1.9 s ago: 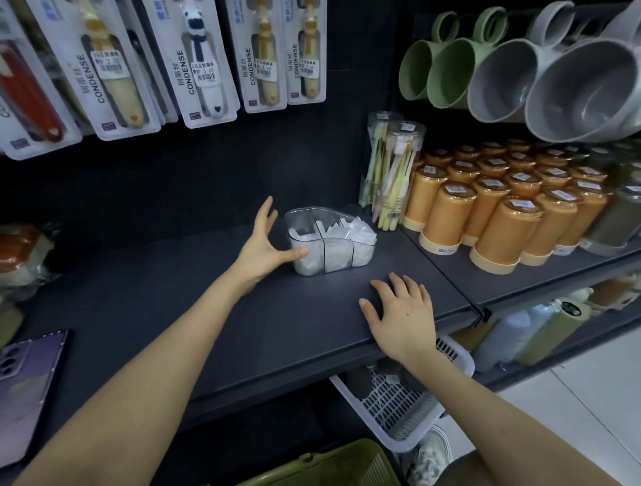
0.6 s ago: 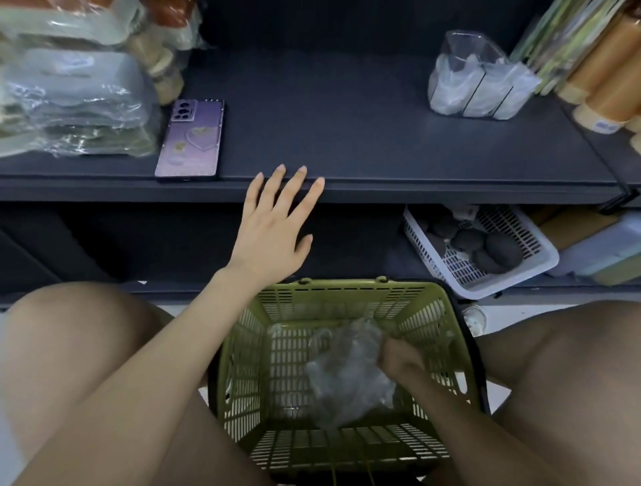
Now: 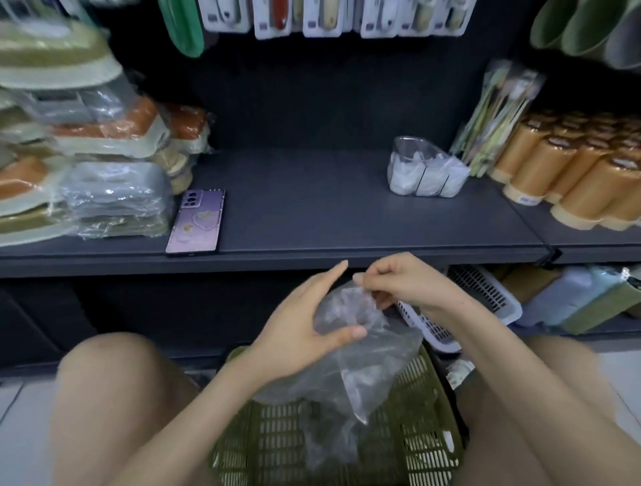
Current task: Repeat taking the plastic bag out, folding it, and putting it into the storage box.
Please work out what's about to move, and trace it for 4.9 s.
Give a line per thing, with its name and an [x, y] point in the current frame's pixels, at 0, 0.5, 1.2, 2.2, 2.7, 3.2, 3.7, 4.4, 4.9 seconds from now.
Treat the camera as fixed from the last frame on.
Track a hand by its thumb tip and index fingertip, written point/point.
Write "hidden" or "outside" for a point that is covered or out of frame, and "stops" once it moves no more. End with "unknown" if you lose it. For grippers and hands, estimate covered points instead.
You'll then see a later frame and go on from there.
clear plastic bag: [353, 359] [338, 259] [332, 277] [298, 240] [300, 225] [331, 216] [335, 233] [320, 192] [310, 196]
left hand: [367, 330]/[348, 259] [322, 191]/[309, 173] [326, 155]/[303, 147] [252, 147]/[252, 150] [206, 153]/[205, 154] [222, 161]/[227, 158] [291, 156]/[294, 163] [274, 189]/[272, 194] [259, 194]/[258, 200]
right hand: [348, 277]/[364, 295] [340, 255]/[355, 228] [371, 199]/[370, 208] [345, 253]/[348, 254] [451, 221]/[448, 237] [462, 222]/[463, 201] [388, 163]/[393, 137] [309, 101]/[310, 104] [354, 225]/[357, 206]

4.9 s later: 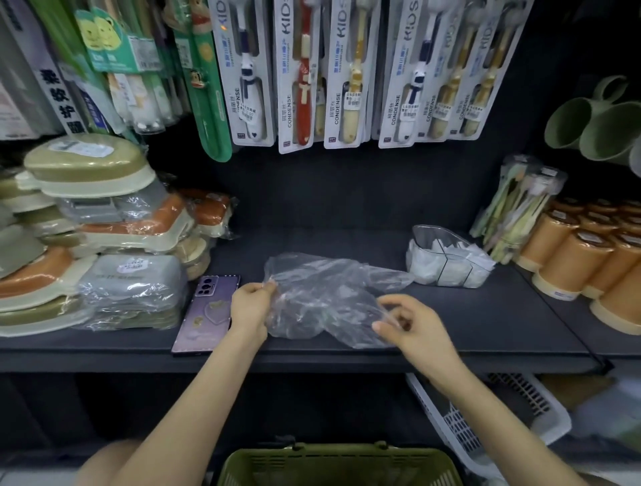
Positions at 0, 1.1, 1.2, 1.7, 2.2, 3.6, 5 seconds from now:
clear plastic bag: [325, 298] [352, 305] [351, 306] [351, 310] [337, 312] [341, 305] [340, 304]
left hand: [274, 282]/[272, 290] [263, 310]/[267, 305] [257, 309]/[263, 302] [264, 307]/[264, 300] [274, 327]/[275, 325] [309, 271]/[296, 254] [311, 304]/[306, 283]
right hand: [372, 328]/[375, 305] [443, 342]/[442, 317] [443, 352]/[443, 321] [416, 286]/[412, 282] [297, 277]/[296, 263] [365, 263]/[371, 247] [355, 371]/[358, 347]

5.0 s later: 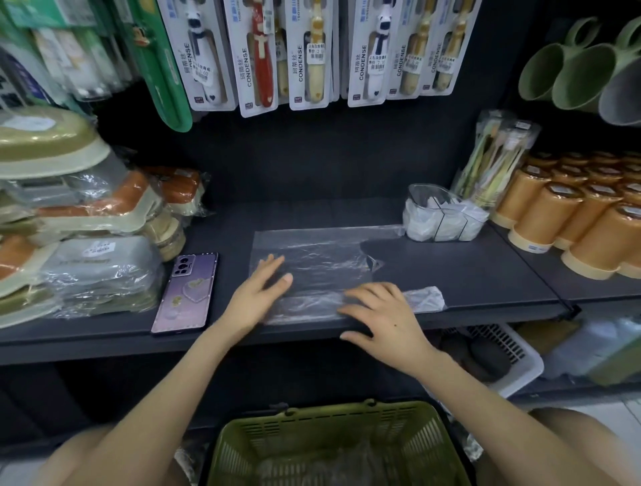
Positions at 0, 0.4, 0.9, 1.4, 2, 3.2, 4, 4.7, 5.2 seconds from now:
clear plastic bag: [320, 273] [320, 284] [322, 299] [315, 289] [314, 275] [332, 271] [337, 275] [328, 274] [333, 279]
left hand: [291, 275]/[286, 255] [251, 346]/[283, 314] [272, 297]/[275, 313] [254, 265]/[252, 297] [256, 266]/[254, 277] [307, 283]/[293, 249] [308, 286]/[301, 252] [310, 288]/[302, 254] [297, 305]/[299, 285]
right hand: [339, 335]/[341, 313] [352, 322]/[357, 325] [346, 306]/[344, 308] [339, 274]/[349, 286] [333, 259]/[345, 266] [360, 257]/[362, 255] [376, 267]/[376, 251] [346, 286]/[353, 275] [356, 294]/[359, 302]

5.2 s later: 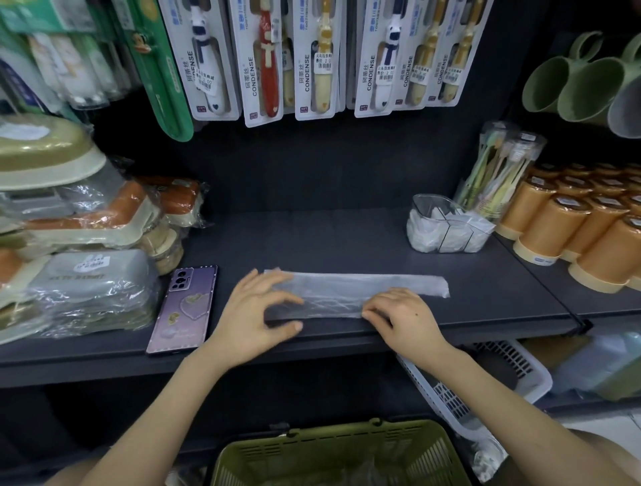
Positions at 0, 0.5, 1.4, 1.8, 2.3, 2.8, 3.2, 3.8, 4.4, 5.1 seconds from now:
clear plastic bag: [339, 294] [335, 299] [330, 295] [332, 293] [335, 294] [341, 294] [347, 295] [352, 295] [361, 307] [324, 289]
left hand: [302, 322]/[303, 300] [287, 310]/[283, 302] [270, 280]/[254, 307] [268, 277]/[262, 282] [291, 286]/[287, 275] [314, 298]/[305, 271] [319, 299]/[307, 271] [320, 301]/[306, 270] [323, 303]/[298, 261] [336, 292]/[346, 287]
right hand: [363, 309]/[365, 317] [366, 290]/[364, 301] [357, 281]/[359, 288] [350, 279]/[355, 286] [349, 280]/[354, 287] [361, 265]/[353, 261] [373, 295]/[365, 270] [371, 293]/[366, 270] [405, 307]/[411, 311] [399, 247]/[384, 254]

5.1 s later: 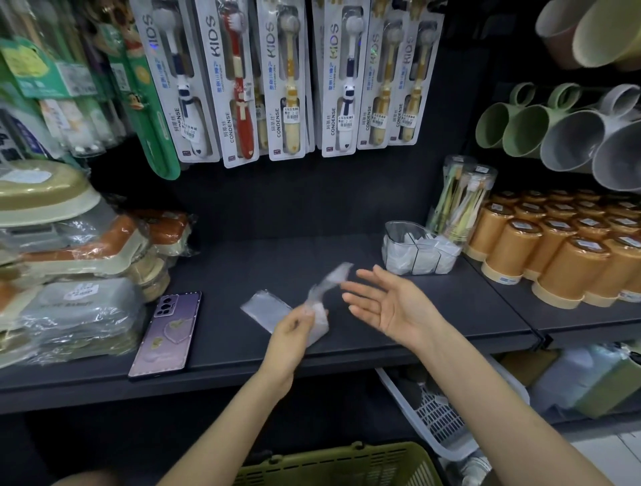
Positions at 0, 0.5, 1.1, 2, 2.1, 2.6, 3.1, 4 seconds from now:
clear plastic bag: [301, 311] [286, 312] [293, 328] [298, 338] [304, 341] [307, 329] [309, 330] [309, 335]
left hand: [312, 314]/[322, 309] [293, 311]/[307, 311] [272, 298]/[268, 295] [285, 300]/[287, 294] [303, 317]/[307, 302] [301, 316]/[297, 293] [277, 323]/[281, 295] [310, 330]/[314, 325]
right hand: [365, 270]/[352, 276] [309, 314]/[310, 318] [320, 337]/[320, 333] [316, 342]/[319, 331] [316, 341]/[318, 330] [316, 323]/[315, 324] [347, 334]/[342, 305] [336, 292]/[343, 294]

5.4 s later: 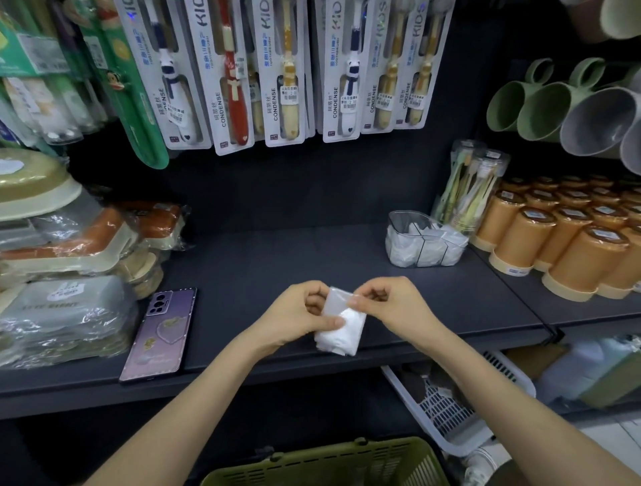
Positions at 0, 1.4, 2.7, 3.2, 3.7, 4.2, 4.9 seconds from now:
clear plastic bag: [342, 322] [457, 269] [404, 275] [402, 276] [401, 267] [394, 257] [396, 259]
clear divided storage box: [425, 241] [424, 242] [420, 268] [419, 272] [424, 263] [416, 256] [416, 257]
left hand: [343, 324]/[338, 306] [408, 255]/[391, 216] [412, 308]/[400, 243] [412, 311]/[398, 244] [413, 301]/[397, 238] [400, 266]/[375, 226] [304, 393]/[293, 358]
right hand: [345, 301]/[347, 303] [467, 269]/[469, 272] [401, 274]/[403, 258] [394, 279]/[399, 260] [429, 267]/[434, 261] [445, 312]/[452, 312] [440, 312]/[451, 312]

